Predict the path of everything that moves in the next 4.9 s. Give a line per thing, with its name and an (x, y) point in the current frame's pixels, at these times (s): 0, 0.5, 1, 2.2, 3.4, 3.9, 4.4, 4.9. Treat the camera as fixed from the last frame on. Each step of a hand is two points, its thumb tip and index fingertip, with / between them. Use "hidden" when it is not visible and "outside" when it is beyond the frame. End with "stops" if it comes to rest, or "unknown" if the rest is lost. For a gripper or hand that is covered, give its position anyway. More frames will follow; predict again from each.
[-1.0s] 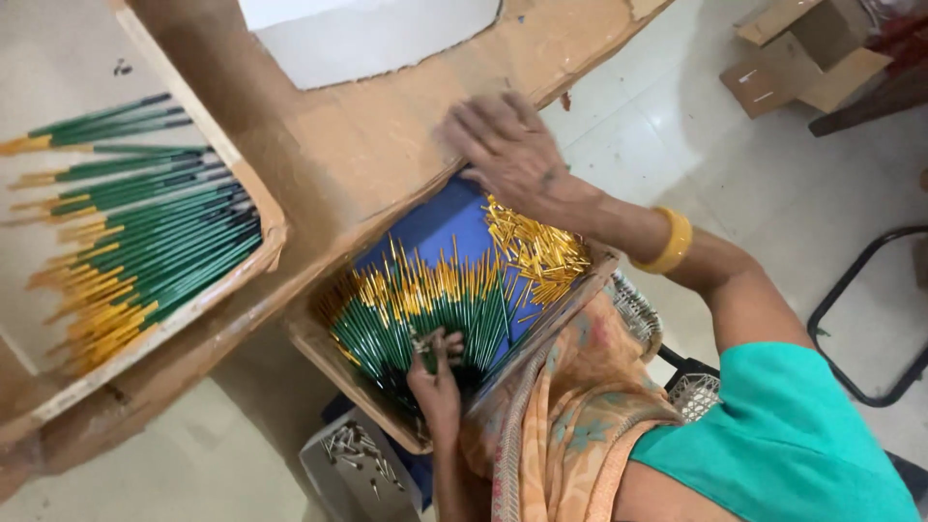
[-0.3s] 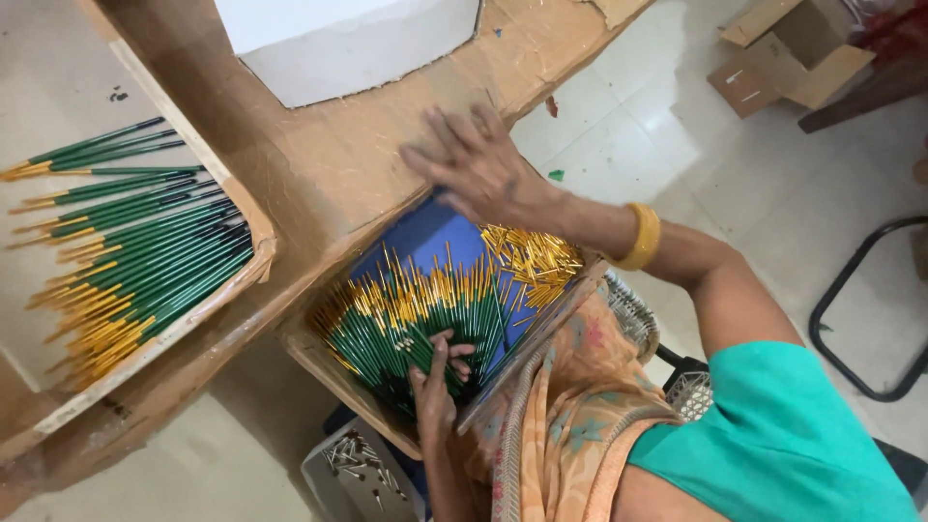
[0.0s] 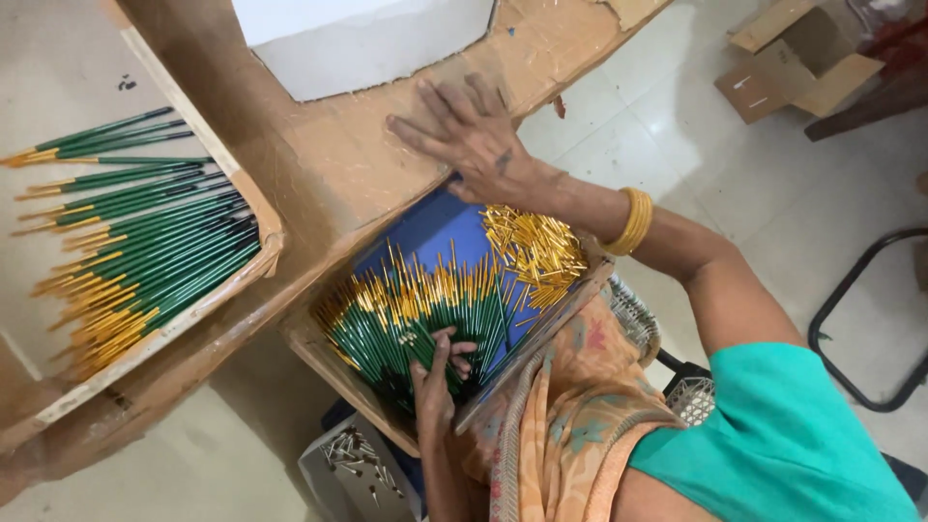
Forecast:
bunch of green brush handles: (432, 357) (427, 358) (432, 351) (425, 353) (433, 358) (422, 344) (445, 342) (425, 355)
gold brush ferrule: hidden hidden hidden hidden hidden (456, 263) (463, 290) hidden
left hand: (443, 337)/(454, 329) (440, 338)/(449, 330) (446, 345)/(449, 332) (440, 350)/(438, 335) (444, 358)/(440, 343) (441, 340)/(440, 322) (460, 340)/(456, 324) (440, 355)/(434, 337)
right hand: (450, 190)/(394, 123) (456, 186)/(405, 129) (528, 200)/(513, 160) (495, 223)/(484, 213) (496, 228)/(477, 226) (461, 249)/(459, 251) (465, 276)/(468, 282) (474, 210)/(462, 202)

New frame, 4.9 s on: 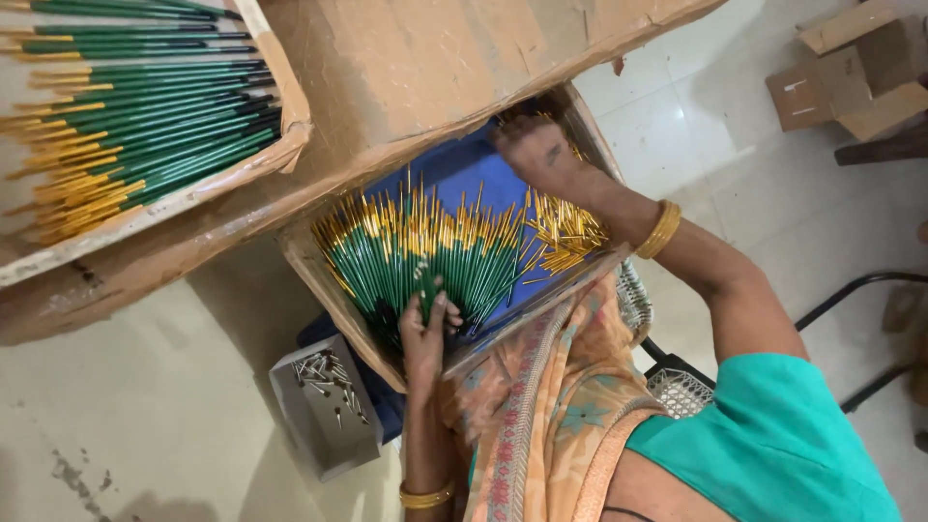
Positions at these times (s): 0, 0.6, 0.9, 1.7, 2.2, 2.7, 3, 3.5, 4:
bunch of green brush handles: (428, 294) (446, 293) (457, 293) (445, 293) (446, 293) (426, 295) (409, 291) (440, 281) (455, 287)
left hand: (444, 297)/(441, 278) (467, 284)/(472, 268) (463, 291)/(463, 270) (464, 293)/(466, 272) (469, 297)/(469, 280) (433, 306)/(432, 282) (426, 301)/(430, 289) (457, 281)/(468, 264) (465, 290)/(465, 272)
right hand: (512, 151)/(500, 139) (494, 215)/(492, 221) (486, 219)/(491, 224) (485, 218)/(484, 223) (493, 223)/(492, 231) (498, 169)/(508, 163) (495, 151)/(495, 131) (485, 208)/(485, 212) (480, 228)/(484, 236)

